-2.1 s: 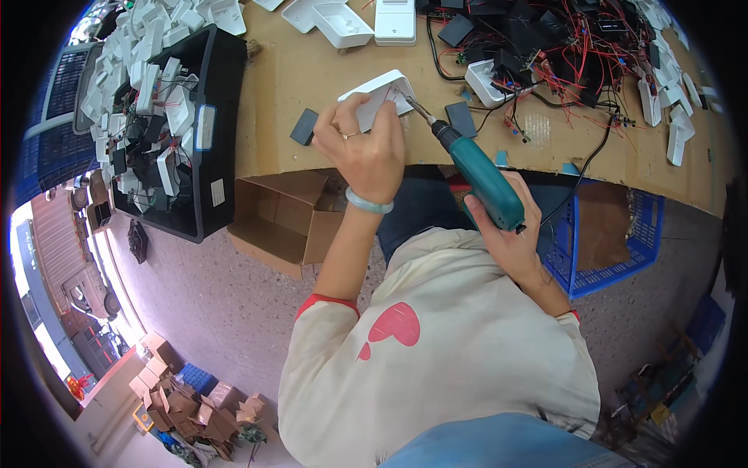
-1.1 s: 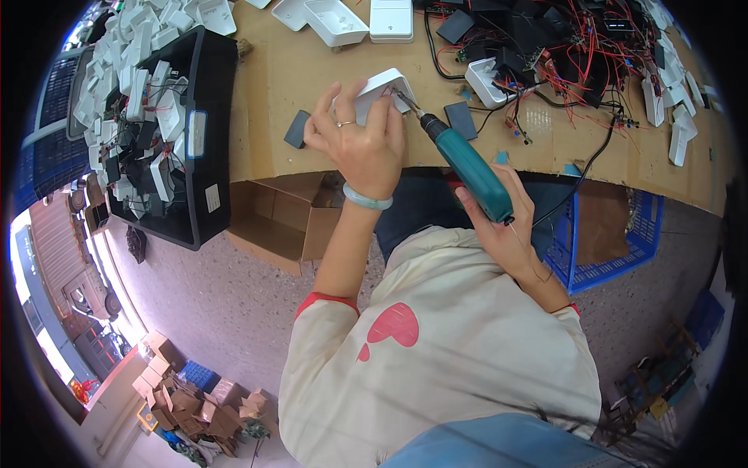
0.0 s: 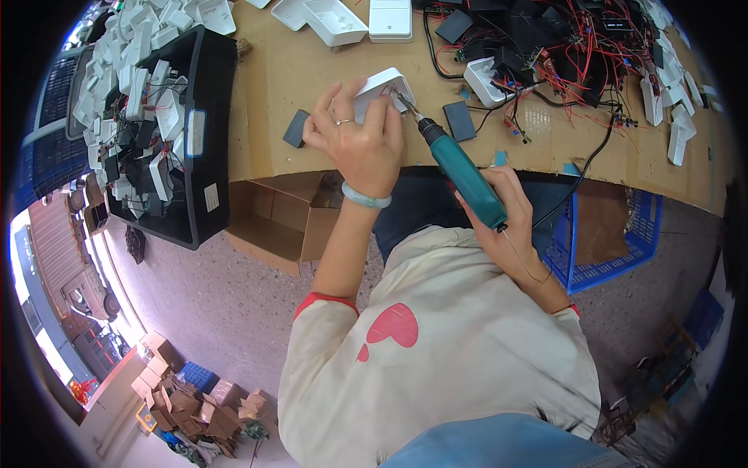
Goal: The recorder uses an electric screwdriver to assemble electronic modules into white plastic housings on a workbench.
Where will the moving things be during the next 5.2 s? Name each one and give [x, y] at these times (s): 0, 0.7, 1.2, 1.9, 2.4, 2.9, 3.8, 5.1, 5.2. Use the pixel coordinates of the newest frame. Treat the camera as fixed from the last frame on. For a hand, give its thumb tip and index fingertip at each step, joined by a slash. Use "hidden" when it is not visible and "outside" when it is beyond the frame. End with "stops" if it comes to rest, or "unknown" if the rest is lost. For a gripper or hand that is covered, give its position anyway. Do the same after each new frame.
teal soldering gun: [466, 178] [508, 189] [548, 190] [575, 184] [599, 187] [652, 239] [525, 183] [486, 157] [488, 161]
white plastic housing: [378, 95] [378, 94] [235, 88] [150, 118] stops
white plastic housing: [335, 21] [335, 21] [335, 21] [335, 21] [373, 81] [388, 88] stops
left hand: [389, 105]/[387, 100] [389, 104]/[384, 103] [261, 100]/[252, 97] [294, 15]/outside [381, 110]/[389, 88] [562, 90]/[563, 75] [361, 99]/[362, 85] [381, 91]/[380, 85] [382, 91]/[380, 86]
right hand: [467, 195]/[477, 178] [486, 210]/[499, 185] [512, 207]/[526, 179] [535, 200]/[551, 178] [559, 193]/[575, 176] [622, 218]/[638, 208] [497, 203]/[510, 183] [469, 183]/[483, 159] [472, 187]/[486, 163]

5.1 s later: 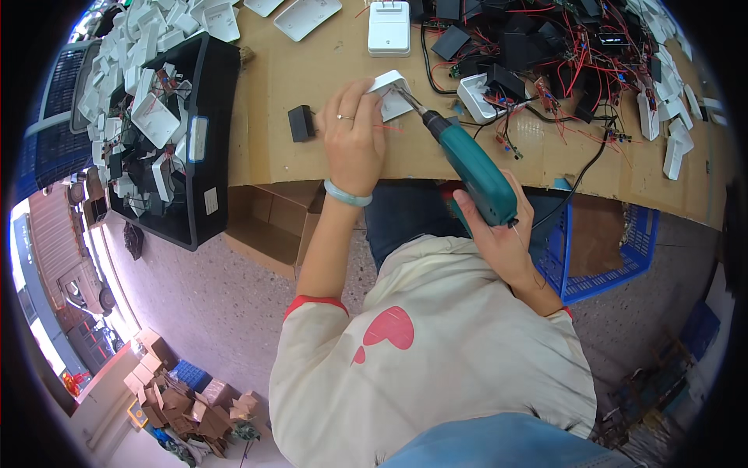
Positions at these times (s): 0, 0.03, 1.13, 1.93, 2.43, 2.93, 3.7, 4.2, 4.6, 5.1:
teal soldering gun: [476, 171] [478, 175] [471, 185] [475, 186] [471, 188] [466, 190] [469, 191] [505, 216] [513, 221] [480, 200]
white plastic housing: [383, 98] [385, 100] hidden [395, 108] stops
right hand: [459, 196]/[472, 173] [461, 200]/[476, 177] [461, 204]/[474, 187] [462, 207]/[477, 185] [461, 206]/[476, 187] [462, 208]/[475, 190] [463, 209]/[476, 192] [480, 229]/[494, 204] [485, 233]/[500, 210] [468, 220]/[480, 197]

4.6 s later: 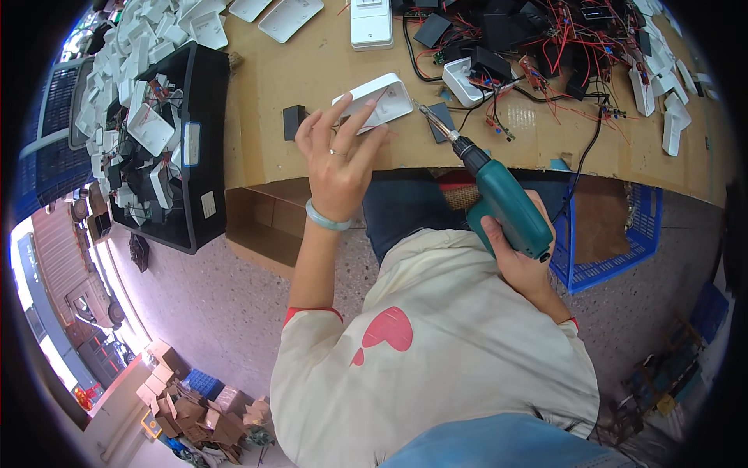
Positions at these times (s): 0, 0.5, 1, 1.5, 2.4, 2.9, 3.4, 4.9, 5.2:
teal soldering gun: [511, 205] [476, 186] [466, 178] [466, 177] [463, 179] [463, 182] [476, 180] [592, 190] [588, 200]
white plastic housing: [373, 103] [375, 100] [377, 99] [377, 99] [377, 100] [378, 100] [377, 100] [154, 156] [154, 156]
left hand: [387, 141]/[382, 129] [380, 112]/[376, 111] stops
right hand: [483, 219]/[496, 195] [465, 207]/[475, 182] [457, 198]/[469, 175] [457, 197]/[470, 175] [459, 197]/[471, 179] [460, 202]/[470, 184] [466, 204]/[479, 180] [545, 194]/[565, 174] [545, 203]/[563, 184]

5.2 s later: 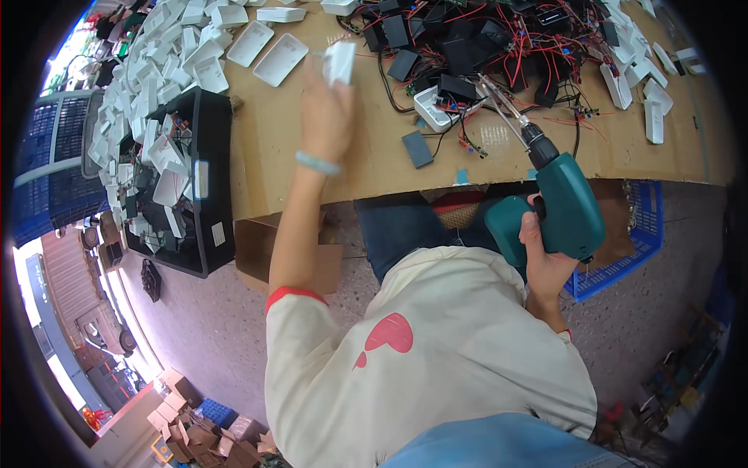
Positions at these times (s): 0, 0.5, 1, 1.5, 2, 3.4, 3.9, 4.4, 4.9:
teal soldering gun: [567, 202] [563, 192] [567, 187] [568, 186] [557, 187] [457, 204] [449, 200] [443, 204] [441, 205]
white plastic housing: [339, 62] [356, 108] [356, 108] [356, 108] [356, 108] [359, 134] [361, 133] stops
black module with wired circuit board: hidden hidden hidden [354, 13] [274, 107] [286, 118] stops
left hand: [346, 82]/[318, 60] [334, 89]/[334, 89] [383, 20]/[370, 16] [267, 41]/[271, 47] [231, 109]/[234, 109] [374, 136]/[367, 142] stops
right hand: [525, 212]/[541, 191] [521, 203]/[536, 183] [526, 199]/[539, 182] [527, 197]/[542, 177] [514, 201]/[529, 179] [448, 221]/[457, 200] [442, 216]/[451, 195] [448, 221]/[451, 199] [453, 228]/[451, 199]

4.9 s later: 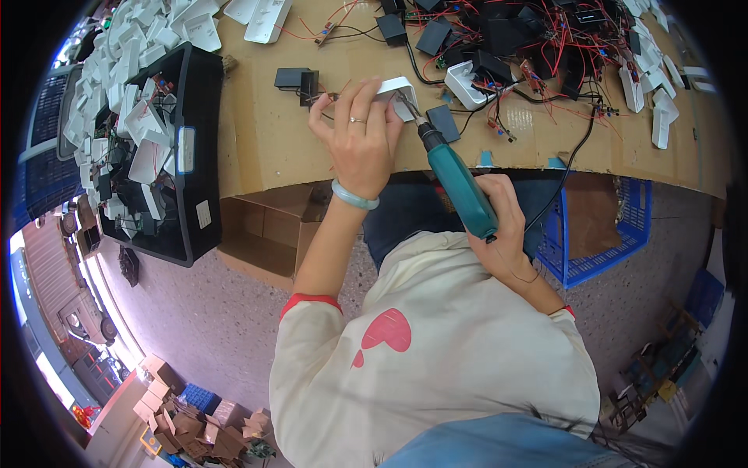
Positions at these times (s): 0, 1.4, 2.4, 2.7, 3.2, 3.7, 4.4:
teal soldering gun: [460, 187] [471, 196] [521, 209] [509, 212] [485, 196] [475, 188] [470, 187]
left hand: [391, 107]/[384, 110] [390, 107]/[382, 110] [342, 165]/[355, 154] [376, 123]/[380, 110] [391, 109]/[393, 105] stops
right hand: [470, 212]/[472, 182] [467, 214]/[478, 188] [488, 220]/[506, 199] [483, 224]/[499, 202] [472, 215]/[483, 191] [464, 204]/[477, 185] [462, 205]/[476, 184]

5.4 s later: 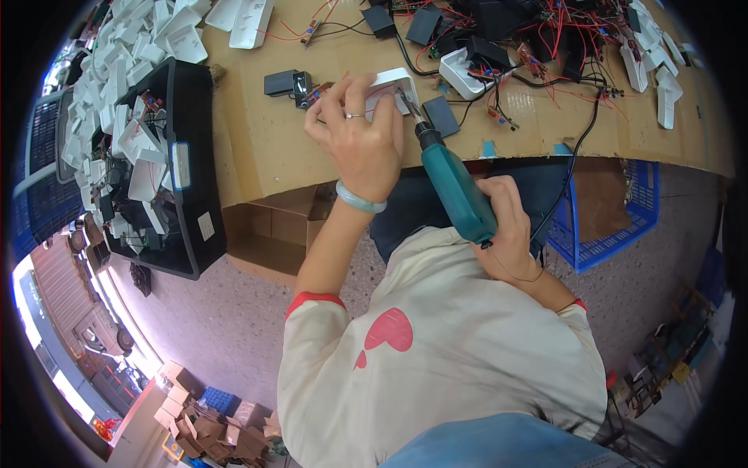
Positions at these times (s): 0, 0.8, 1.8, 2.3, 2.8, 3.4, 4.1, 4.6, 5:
teal soldering gun: [456, 190] [465, 190] [455, 189] [458, 190] [462, 189] [562, 193] [547, 176] [574, 173] [573, 161]
white plastic housing: [383, 95] [381, 93] [381, 93] [381, 92] [382, 91] [375, 87] [348, 79] [68, 213] [94, 182]
left hand: [389, 108]/[391, 98] [389, 104]/[389, 96] [388, 104]/[386, 100] [388, 104]/[386, 99] [388, 103]/[386, 96] [380, 96]/[377, 91] [352, 101]/[341, 81] [68, 228]/[66, 213] [87, 183]/[96, 184]
right hand: [475, 221]/[474, 183] [480, 224]/[480, 184] [475, 221]/[473, 183] [475, 221]/[475, 185] [480, 221]/[480, 182] [522, 206]/[540, 177] [523, 193]/[546, 175] [533, 185]/[542, 170] [535, 176]/[542, 158]

